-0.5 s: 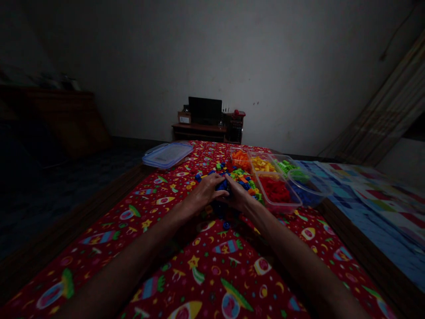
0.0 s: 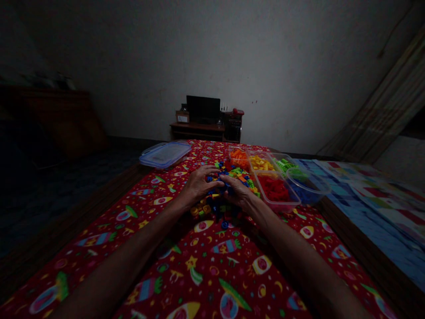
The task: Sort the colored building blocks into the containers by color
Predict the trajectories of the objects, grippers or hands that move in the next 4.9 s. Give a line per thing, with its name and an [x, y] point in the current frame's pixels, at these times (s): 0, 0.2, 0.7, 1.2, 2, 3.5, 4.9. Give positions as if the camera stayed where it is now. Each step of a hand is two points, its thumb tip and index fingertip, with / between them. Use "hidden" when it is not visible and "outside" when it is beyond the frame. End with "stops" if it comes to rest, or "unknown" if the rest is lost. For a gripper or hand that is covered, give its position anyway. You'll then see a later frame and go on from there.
handful of blue building blocks: [218, 182] [223, 187] [296, 157] hidden hidden hidden hidden
handful of blue building blocks: hidden hidden hidden hidden [211, 191] [201, 188] [210, 186]
left hand: [223, 182]/[221, 173] [224, 188]/[225, 173] [203, 172]/[203, 171] unknown

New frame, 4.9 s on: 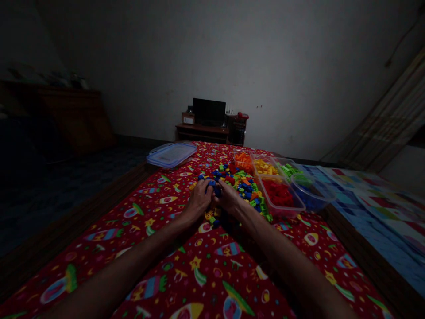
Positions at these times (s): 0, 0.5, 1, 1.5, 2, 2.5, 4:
handful of blue building blocks: [215, 188] [217, 189] [267, 178] [313, 169] hidden hidden hidden
left hand: [210, 184]/[213, 186] [218, 191]/[218, 175] [206, 175]/[208, 165] [215, 191]/[217, 191] [224, 224]/[232, 212] [211, 203]/[214, 201] [210, 206]/[217, 197]

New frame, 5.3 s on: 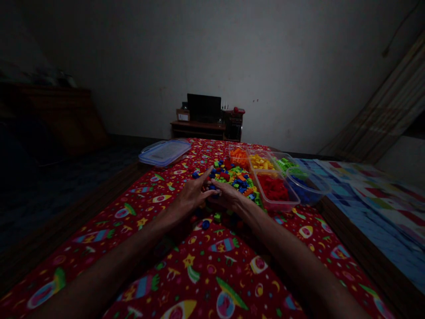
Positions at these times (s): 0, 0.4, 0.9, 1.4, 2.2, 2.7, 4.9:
handful of blue building blocks: [212, 188] [255, 161] hidden hidden hidden hidden hidden
handful of blue building blocks: hidden hidden hidden hidden [189, 169] [200, 174] [193, 171]
left hand: [216, 190]/[213, 168] [207, 188]/[206, 189] [207, 203]/[206, 207] [202, 221]/[208, 215] [193, 173]/[194, 172] [204, 178]/[202, 176] [193, 175]/[198, 175]
right hand: [209, 179]/[208, 183] [254, 150]/[255, 155] [307, 163]/[306, 168] [292, 143]/[287, 148] [228, 175]/[224, 177] unknown

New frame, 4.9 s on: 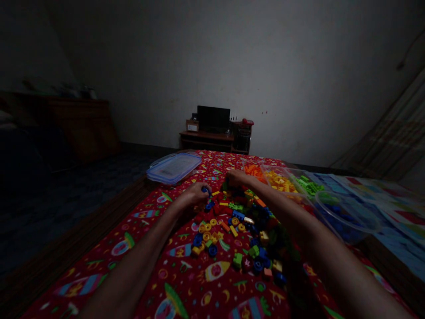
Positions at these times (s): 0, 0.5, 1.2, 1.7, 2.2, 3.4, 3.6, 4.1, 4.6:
small bunch of blue building blocks: hidden [241, 180] [333, 189] hidden hidden hidden hidden hidden hidden
handful of blue building blocks: [206, 191] [213, 202] [211, 200] [204, 204] [210, 208] [223, 196] [243, 214] [259, 203] [348, 191]
left hand: [206, 196]/[211, 195] [212, 207]/[216, 206] [211, 205]/[213, 203] [205, 213]/[200, 208] [211, 221]/[212, 214] [229, 205]/[227, 199] [244, 211]/[244, 207] [242, 194]/[244, 181] [213, 193]/[211, 193]

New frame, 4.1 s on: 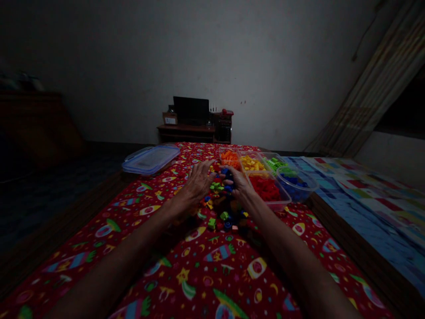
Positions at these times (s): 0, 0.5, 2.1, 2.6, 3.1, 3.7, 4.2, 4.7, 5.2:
handful of blue building blocks: [227, 179] [298, 164] hidden hidden hidden hidden hidden hidden hidden
small bunch of red building blocks: hidden hidden hidden hidden hidden hidden [219, 176] [273, 166] hidden
left hand: [212, 173]/[214, 163] [189, 178]/[189, 178] [194, 197]/[198, 190] unknown
right hand: [223, 162]/[223, 168] [295, 162]/[294, 163] [203, 196]/[199, 192] [214, 186]/[211, 185] unknown

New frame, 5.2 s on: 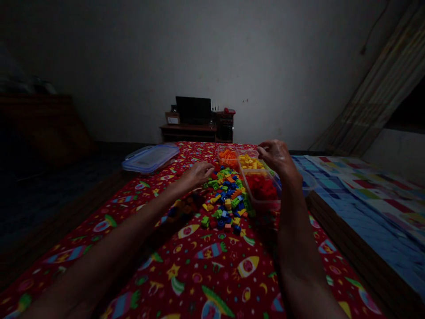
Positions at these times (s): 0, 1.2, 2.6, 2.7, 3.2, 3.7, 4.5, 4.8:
small bunch of red building blocks: hidden hidden hidden hidden [213, 164] [222, 163] [265, 174] hidden
left hand: [214, 170]/[214, 173] [191, 173]/[194, 172] [184, 177]/[187, 174] [184, 176]/[187, 174] [192, 173]/[192, 172] [204, 166]/[201, 172] [252, 173]/[255, 171] [221, 169]/[226, 167]
right hand: [258, 148]/[255, 151] [215, 174]/[212, 178] [198, 184]/[195, 184] [197, 185]/[196, 184] [215, 162]/[214, 161] [220, 163]/[226, 164] [269, 173]/[261, 172] [265, 167]/[256, 164]

